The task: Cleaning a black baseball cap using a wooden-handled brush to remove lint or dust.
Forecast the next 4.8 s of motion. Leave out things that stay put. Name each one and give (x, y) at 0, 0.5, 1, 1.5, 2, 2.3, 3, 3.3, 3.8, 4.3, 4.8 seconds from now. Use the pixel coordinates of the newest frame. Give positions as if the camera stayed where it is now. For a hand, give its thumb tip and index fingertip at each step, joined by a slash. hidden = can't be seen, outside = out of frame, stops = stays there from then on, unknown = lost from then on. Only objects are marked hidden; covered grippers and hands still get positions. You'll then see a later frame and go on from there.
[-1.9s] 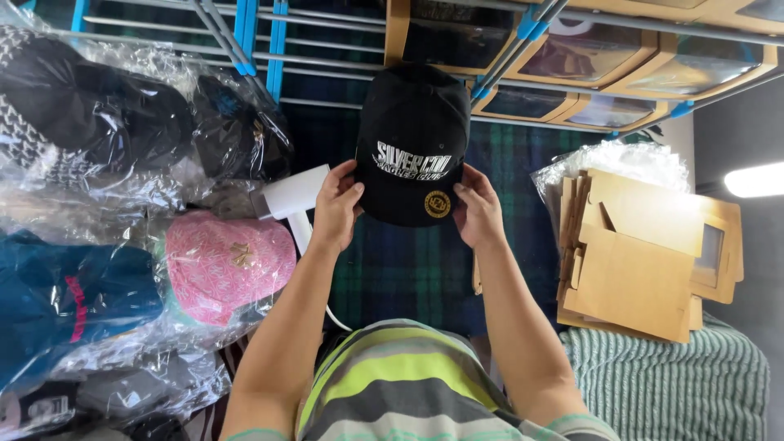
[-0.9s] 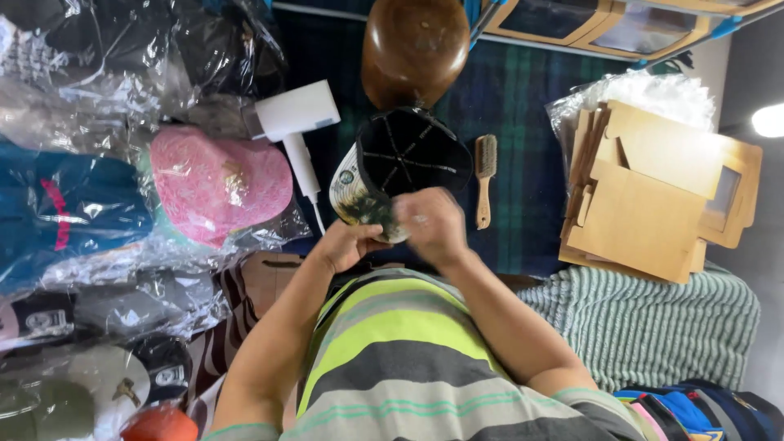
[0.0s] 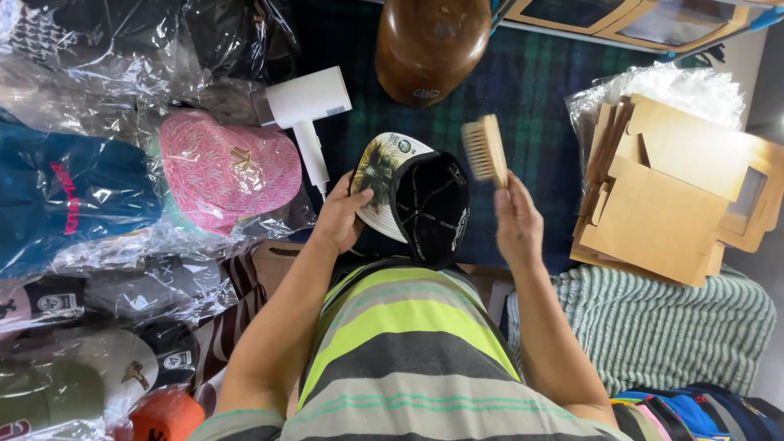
black baseball cap: (412, 200) (422, 178) (420, 190) (420, 195) (416, 190) (418, 190) (429, 182) (417, 191) (419, 177) (416, 193) (423, 171)
wooden-handled brush: (490, 159) (378, 184) (387, 173) (415, 145) (447, 141) (437, 142) (388, 180) (424, 160) (382, 221) (403, 161) (391, 236)
left hand: (375, 189)/(370, 171) (375, 191)/(372, 179) (380, 199)/(374, 182) (377, 202)/(373, 186) (374, 208)/(363, 199) (377, 208)/(367, 198) (376, 206)/(368, 192) (374, 204)/(365, 188) (356, 185)/(360, 171) (354, 190)/(362, 175) (357, 179)/(359, 164)
right hand: (503, 194)/(509, 178) (404, 205)/(396, 189) (406, 194)/(405, 190) (423, 179)/(429, 180) (448, 173)/(452, 147) (441, 180)/(444, 164) (416, 198)/(408, 190) (441, 188)/(437, 181) (409, 230)/(404, 217) (423, 186)/(419, 168) (414, 239)/(405, 226)

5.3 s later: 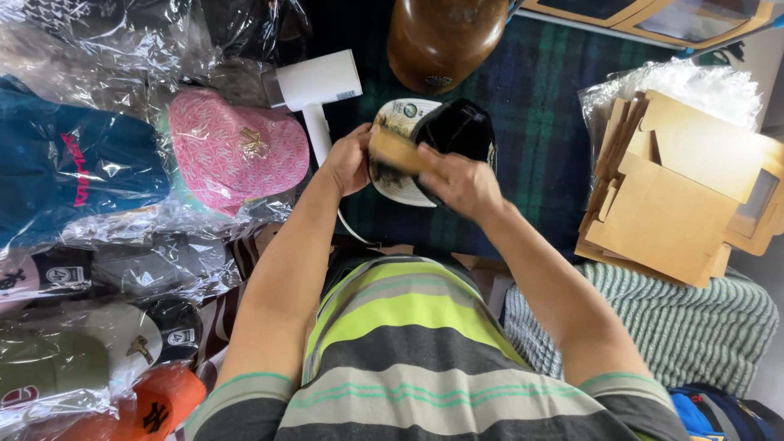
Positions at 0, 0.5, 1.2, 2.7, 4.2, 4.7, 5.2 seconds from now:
black baseball cap: (434, 145) (428, 149) (430, 159) (424, 158) (420, 157) (424, 154) (416, 148)
wooden-handled brush: (403, 154) (423, 212) (413, 161) (430, 181) (459, 181) (435, 153) (440, 163)
left hand: (382, 124)/(386, 120) (378, 123)/(382, 120) (379, 139)/(381, 128) (369, 175)/(357, 166) (379, 146)/(371, 154) (384, 151)/(379, 159) (378, 144)/(372, 151)
right hand: (423, 177)/(422, 155) (442, 224)/(445, 210) (426, 185)/(429, 166) (445, 209)/(442, 196) (467, 201)/(470, 197) (448, 186)/(448, 171) (456, 184)/(456, 182)

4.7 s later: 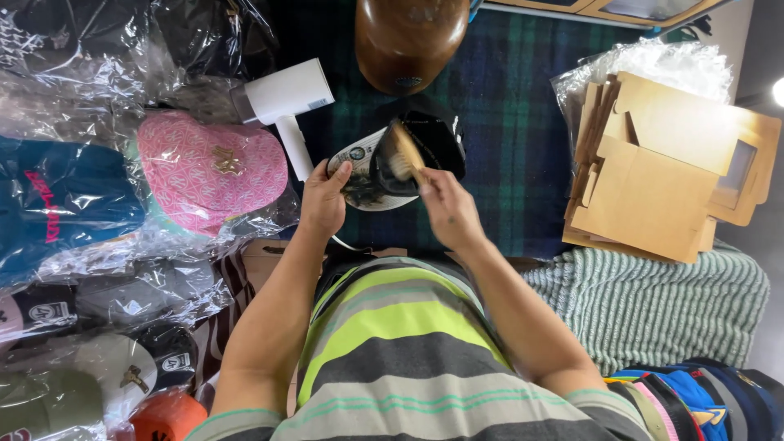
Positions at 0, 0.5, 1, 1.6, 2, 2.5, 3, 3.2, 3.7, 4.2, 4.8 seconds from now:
black baseball cap: (394, 159) (386, 154) (401, 146) (389, 161) (393, 145) (385, 132) (391, 129) (394, 128) (373, 125) (377, 128) (394, 128)
wooden-handled brush: (408, 157) (416, 165) (406, 168) (400, 86) (425, 44) (421, 167) (439, 152) (389, 170) (409, 187) (394, 177) (421, 146)
left hand: (355, 160)/(350, 169) (347, 155)/(343, 161) (360, 148)/(356, 152) (383, 117)/(373, 112) (349, 149)/(330, 107) (349, 148)/(350, 136) (347, 148)/(345, 132) (356, 144)/(350, 128) (340, 139)/(336, 124) (352, 143)/(352, 133) (360, 137)/(366, 145)
right hand: (425, 188)/(423, 173) (434, 184)/(434, 183) (419, 193)/(416, 182) (407, 132)/(424, 112) (423, 107)/(432, 90) (434, 198)/(438, 185) (442, 191)/(444, 165) (402, 200)/(397, 182) (420, 211)/(422, 195) (404, 193)/(404, 183) (428, 184)/(431, 173)

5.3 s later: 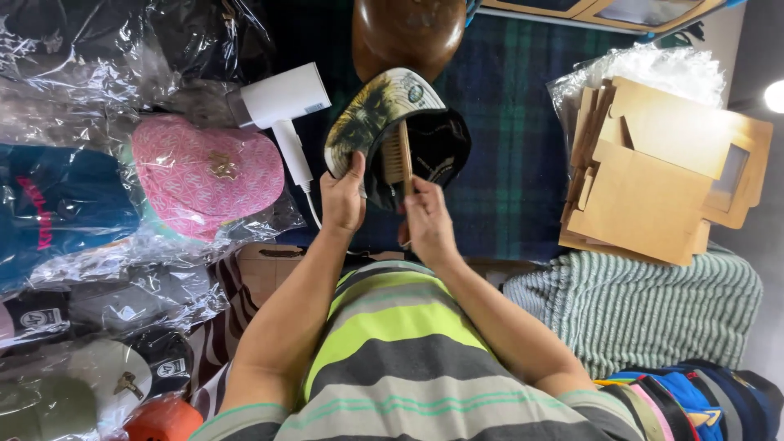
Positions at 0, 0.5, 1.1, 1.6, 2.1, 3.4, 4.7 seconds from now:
black baseball cap: (397, 137) (371, 129) (375, 139) (394, 138) (369, 129) (380, 141) (404, 120)
wooden-handled brush: (401, 160) (402, 190) (406, 171) (399, 156) (392, 198) (406, 180) (417, 178)
left hand: (361, 149)/(365, 153) (332, 143)/(334, 132) (322, 148)/(337, 146) (342, 145)/(347, 138) (325, 146)/(328, 139) (383, 79)/(349, 68) (402, 76)/(404, 85)
right hand: (412, 198)/(412, 181) (419, 211)/(416, 198) (424, 192)/(419, 184) (409, 183)/(409, 178) (422, 184)/(421, 176) (447, 202)/(428, 190) (436, 197)/(423, 177)

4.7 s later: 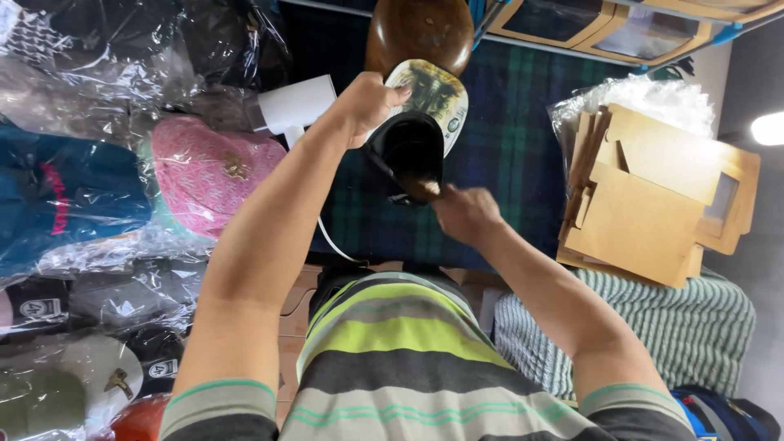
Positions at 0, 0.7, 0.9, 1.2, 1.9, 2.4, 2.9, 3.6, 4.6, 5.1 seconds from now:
black baseball cap: (414, 131) (410, 142) (404, 140) (400, 151) (412, 139) (395, 136) (390, 137) (405, 161) (396, 172) (388, 176)
wooden-handled brush: (423, 189) (416, 164) (395, 213) (403, 167) (405, 210) (429, 166) (421, 164) (494, 94) (410, 208) (407, 167)
left hand: (416, 90)/(416, 99) (423, 102)/(405, 97) (416, 91)/(396, 86) (403, 98)/(382, 88) (398, 95)/(400, 103) (358, 132)/(361, 131) (344, 148)/(348, 142) (409, 96)/(400, 89) (415, 124)/(404, 113) (409, 123)/(393, 113)
right hand: (440, 208)/(428, 189) (438, 197)/(444, 185) (415, 229)/(414, 221) (447, 186)/(423, 173) (433, 223)/(416, 209) (453, 195)/(450, 178) (430, 199)/(434, 186) (462, 141)/(477, 144) (434, 216)/(432, 218) (425, 189)/(435, 185)

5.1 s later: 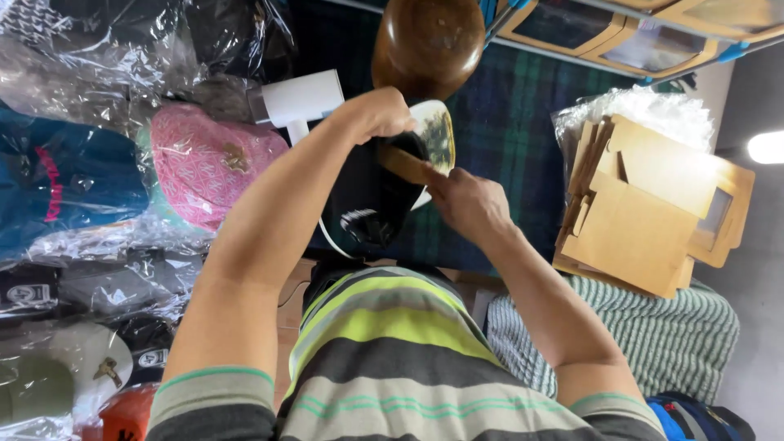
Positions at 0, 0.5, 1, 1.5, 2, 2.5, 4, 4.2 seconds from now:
black baseball cap: (392, 178) (429, 142) (425, 131) (411, 144) (388, 113) (401, 141) (390, 131) (406, 133)
wooden-handled brush: (412, 169) (416, 173) (404, 198) (400, 210) (414, 189) (430, 179) (409, 184) (398, 171)
left hand: (416, 125)/(399, 114) (414, 117)/(404, 123) (397, 114)/(392, 112) (376, 135)/(376, 134) (344, 142)/(355, 150) (353, 172)/(361, 163) (347, 147)/(349, 136) (361, 148)/(364, 138)
right hand: (428, 192)/(438, 188) (436, 199)/(431, 190) (425, 218)/(419, 201) (427, 224)/(417, 214) (442, 212)/(434, 194) (436, 207)/(438, 194) (424, 205)/(422, 190) (410, 209)/(406, 196)

